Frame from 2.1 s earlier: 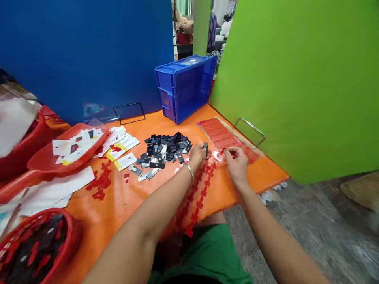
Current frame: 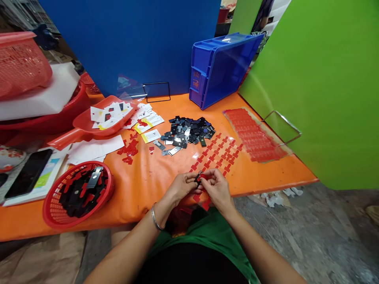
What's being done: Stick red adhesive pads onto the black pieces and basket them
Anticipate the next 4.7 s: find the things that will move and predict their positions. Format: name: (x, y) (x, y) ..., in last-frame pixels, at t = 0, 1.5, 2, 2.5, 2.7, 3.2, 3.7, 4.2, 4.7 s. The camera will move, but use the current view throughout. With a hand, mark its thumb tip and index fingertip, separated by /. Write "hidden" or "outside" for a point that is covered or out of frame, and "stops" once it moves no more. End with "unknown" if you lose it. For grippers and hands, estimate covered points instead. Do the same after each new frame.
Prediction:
small black rectangular piece: (198, 178) (199, 180) (199, 180) (197, 182) (198, 182) (198, 181) (200, 175) (70, 181) hidden
left hand: (202, 184)/(204, 177) (203, 179)/(205, 180) (205, 180)/(206, 183) (202, 180)/(203, 180) (202, 180)/(203, 180) (203, 180)/(203, 181) (200, 174)/(201, 173) (81, 174)/(83, 167) (144, 176)/(149, 173)
right hand: (201, 177)/(205, 176) (203, 173)/(204, 176) (202, 173)/(206, 174) (199, 176)/(201, 175) (200, 174)/(201, 175) (201, 171)/(204, 179) (208, 165)/(207, 176) (192, 172)/(192, 176) (184, 147)/(181, 147)

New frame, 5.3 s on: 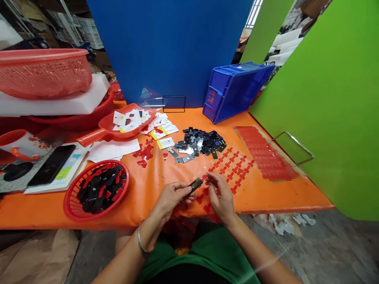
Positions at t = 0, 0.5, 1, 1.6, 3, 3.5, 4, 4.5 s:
small black rectangular piece: (195, 185) (211, 187) (225, 166) (233, 158) (210, 190) stops
clear sheet of red cross-shaped pads: (226, 174) (226, 174) (226, 174) (225, 182) (226, 175) stops
red adhesive pad: hidden hidden hidden (243, 169) (213, 193) stops
left hand: (195, 187)/(193, 189) (213, 189)/(209, 190) (228, 168)/(226, 170) (233, 160)/(236, 161) (213, 196)/(214, 191) (212, 197)/(213, 191) (212, 192)/(212, 191) (212, 193)/(212, 192)
right hand: (211, 184)/(207, 175) (231, 175)/(228, 175) (243, 170)/(243, 171) (245, 170)/(245, 171) (214, 191)/(217, 191) (212, 191)/(216, 192) (214, 192)/(214, 191) (217, 189)/(216, 190)

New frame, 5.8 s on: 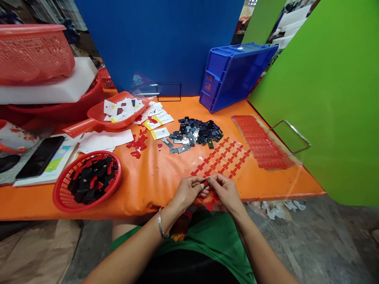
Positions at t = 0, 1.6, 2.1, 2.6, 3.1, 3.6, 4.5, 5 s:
small black rectangular piece: hidden hidden hidden hidden hidden hidden (185, 162) (184, 179)
clear sheet of red cross-shaped pads: (220, 165) hidden (217, 170) (276, 103) (242, 162) (237, 160) stops
left hand: (210, 183)/(208, 183) (184, 191)/(187, 184) (186, 190)/(186, 177) (185, 189)/(186, 178) (186, 188)/(187, 180) (185, 188)/(188, 180) (173, 172)/(177, 170) (185, 175)/(185, 172)

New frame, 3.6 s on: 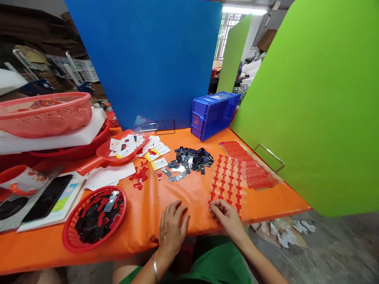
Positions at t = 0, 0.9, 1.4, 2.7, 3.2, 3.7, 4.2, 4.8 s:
small black rectangular piece: hidden (182, 189) (183, 206) (186, 212) (177, 206) (176, 206) (193, 202) (206, 186)
left hand: (185, 215)/(186, 207) (173, 200)/(176, 198) (184, 202)/(183, 199) (191, 212)/(189, 215) (175, 206)/(176, 207) (176, 206)/(176, 205) (194, 204)/(193, 203) (207, 189)/(206, 186)
right hand: (210, 204)/(210, 207) (186, 187)/(179, 188) (194, 205)/(187, 201) (188, 204)/(188, 213) (190, 209)/(180, 198) (189, 210)/(182, 197) (213, 203)/(212, 204) (212, 203)/(209, 205)

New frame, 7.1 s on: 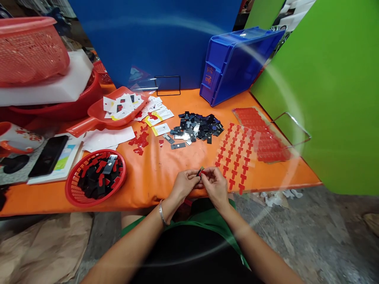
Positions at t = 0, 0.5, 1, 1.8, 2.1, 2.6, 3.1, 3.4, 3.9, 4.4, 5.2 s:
small black rectangular piece: (200, 173) (201, 173) (201, 173) (200, 171) (199, 168) (192, 171) (92, 169) hidden hidden hidden hidden
small black rectangular piece: (178, 146) (178, 146) (178, 146) (178, 146) (178, 146) (178, 146) (177, 147) (178, 148) (186, 169) (203, 169) (214, 166)
red adhesive pad: (201, 174) (203, 172) (203, 172) (202, 168) (200, 165) (193, 168) hidden hidden hidden hidden hidden
left hand: (203, 177)/(204, 173) (203, 175)/(203, 173) (204, 175)/(204, 173) (204, 173)/(204, 170) (203, 170)/(202, 167) (196, 174)/(195, 170) (102, 165)/(99, 155) (146, 169)/(147, 163) (189, 174)/(188, 170) (206, 175)/(203, 170) (214, 169)/(216, 169)
right hand: (202, 173)/(204, 173) (206, 171)/(206, 171) (206, 169)/(207, 171) (203, 166)/(207, 168) (203, 163)/(213, 159) (195, 163)/(194, 171) (184, 147)/(180, 148) (185, 149)/(182, 148) (199, 178)/(197, 177) (226, 179)/(224, 179) (228, 178)/(229, 180)

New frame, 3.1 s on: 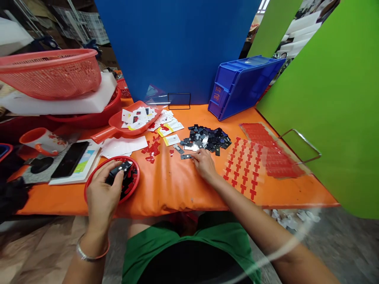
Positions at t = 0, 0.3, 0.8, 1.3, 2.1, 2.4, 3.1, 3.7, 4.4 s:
small black rectangular piece: (187, 157) (187, 158) (198, 179) (215, 180) (225, 178) (226, 179) (215, 188) stops
red adhesive pad: hidden hidden hidden (232, 193) (235, 194) (242, 195) (217, 192) stops
left hand: (123, 170)/(121, 161) (161, 176)/(161, 171) (200, 184)/(198, 180) (216, 186)/(213, 182) (223, 181)/(225, 181) (226, 185)/(227, 182) (216, 194)/(219, 190) stops
right hand: (194, 158)/(190, 158) (195, 159)/(192, 158) (210, 189)/(208, 188) (236, 192)/(234, 193) (238, 191)/(239, 193) (241, 188)/(245, 189) (219, 188)/(222, 188) stops

